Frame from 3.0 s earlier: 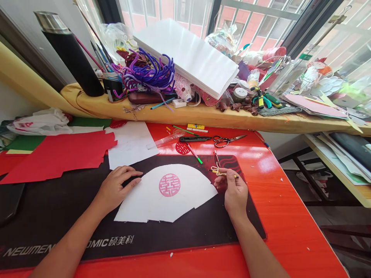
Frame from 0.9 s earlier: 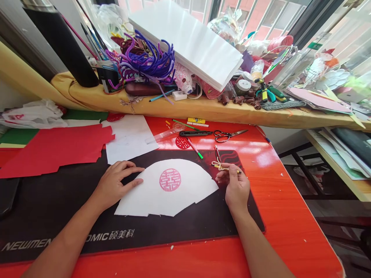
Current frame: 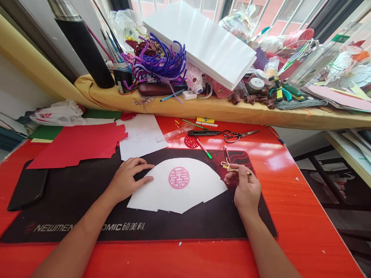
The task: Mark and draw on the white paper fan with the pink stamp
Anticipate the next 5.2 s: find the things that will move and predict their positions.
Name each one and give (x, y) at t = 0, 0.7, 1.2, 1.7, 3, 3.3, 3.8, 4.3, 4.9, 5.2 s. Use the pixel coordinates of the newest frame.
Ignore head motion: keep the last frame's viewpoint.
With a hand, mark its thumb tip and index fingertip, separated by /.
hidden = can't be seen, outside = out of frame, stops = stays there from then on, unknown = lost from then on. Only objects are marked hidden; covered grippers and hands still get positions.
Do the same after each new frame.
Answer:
short yellow marker with string: (234, 169) (234, 169) (235, 169) (237, 168) (229, 162) (224, 165) (218, 168) (209, 171) stops
right hand: (242, 165)/(230, 166) (242, 164)/(231, 167) (243, 163)/(232, 166) (245, 163)/(234, 165) (234, 157)/(224, 159) (229, 159)/(220, 161) (222, 165)/(212, 167) (211, 170)/(204, 170) (206, 171)/(200, 169) (206, 171)/(199, 169)

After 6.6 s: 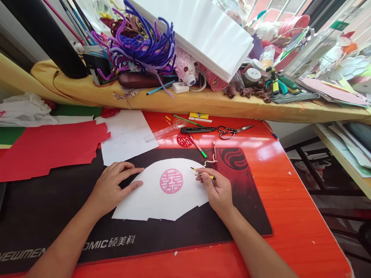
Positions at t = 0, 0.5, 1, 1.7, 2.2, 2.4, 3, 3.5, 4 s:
short yellow marker with string: (202, 173) (203, 173) (203, 173) (219, 161) (224, 134) (228, 138) (221, 145) (219, 148) (228, 152)
red pencil with white eraser: (214, 154) (214, 154) (214, 154) (214, 154) (214, 154) (214, 154) (214, 154) (216, 146) (239, 145)
right hand: (203, 174)/(196, 172) (203, 173)/(196, 171) (204, 173)/(196, 171) (224, 157)/(213, 158) (228, 126)/(220, 131) (225, 134)/(221, 140) (218, 148)/(219, 150) (213, 153)/(219, 159) (230, 140)/(232, 149)

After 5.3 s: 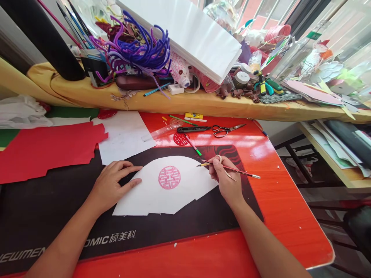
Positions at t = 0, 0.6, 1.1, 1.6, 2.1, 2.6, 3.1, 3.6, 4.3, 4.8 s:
short yellow marker with string: (205, 164) (229, 152) (219, 157) (211, 161) (218, 148) (222, 141) (219, 151) stops
red pencil with white eraser: (233, 170) (231, 157) (236, 157) hidden (237, 192) (236, 175) (236, 162) (233, 169) (235, 170) (216, 174)
left hand: (140, 177)/(141, 169) (139, 177)/(141, 168) (135, 173)/(137, 166) (212, 179)/(221, 152) (207, 143)/(210, 145) (220, 137)/(224, 140) (223, 138)/(242, 130) (147, 158)/(148, 159) (149, 166)/(149, 165) (150, 167)/(150, 166)
right hand: (214, 157)/(210, 165) (216, 151)/(215, 149) (227, 147)/(219, 162) (238, 147)/(228, 187) (217, 172)/(210, 199) (213, 166)/(203, 177) (219, 149)/(207, 152) (220, 154)/(206, 159) (226, 158)/(214, 160) (208, 166)/(198, 167)

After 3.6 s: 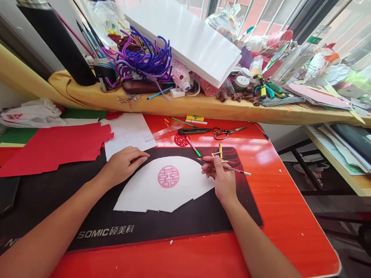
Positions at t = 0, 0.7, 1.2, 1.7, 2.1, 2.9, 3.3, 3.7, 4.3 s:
red pencil with white eraser: (224, 167) (233, 172) (214, 179) (207, 179) (209, 178) (203, 179) stops
left hand: (148, 157)/(149, 158) (149, 165)/(150, 164) stops
right hand: (216, 154)/(204, 159) (222, 158)/(211, 161) (205, 166)/(195, 167) (194, 168)/(194, 177) (201, 168)/(195, 172) (194, 171)/(189, 173) (193, 171)/(188, 173) (195, 170)/(189, 172) (196, 170)/(190, 172)

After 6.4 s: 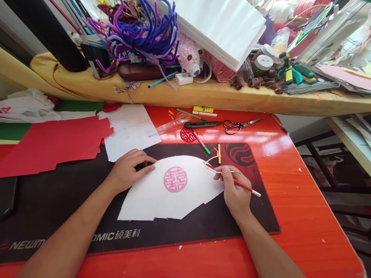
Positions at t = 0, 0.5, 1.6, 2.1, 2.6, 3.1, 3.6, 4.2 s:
red pencil with white eraser: (232, 178) (219, 185) (216, 181) stops
right hand: (225, 166)/(215, 172) (209, 173)/(202, 177) (207, 170)/(200, 174) stops

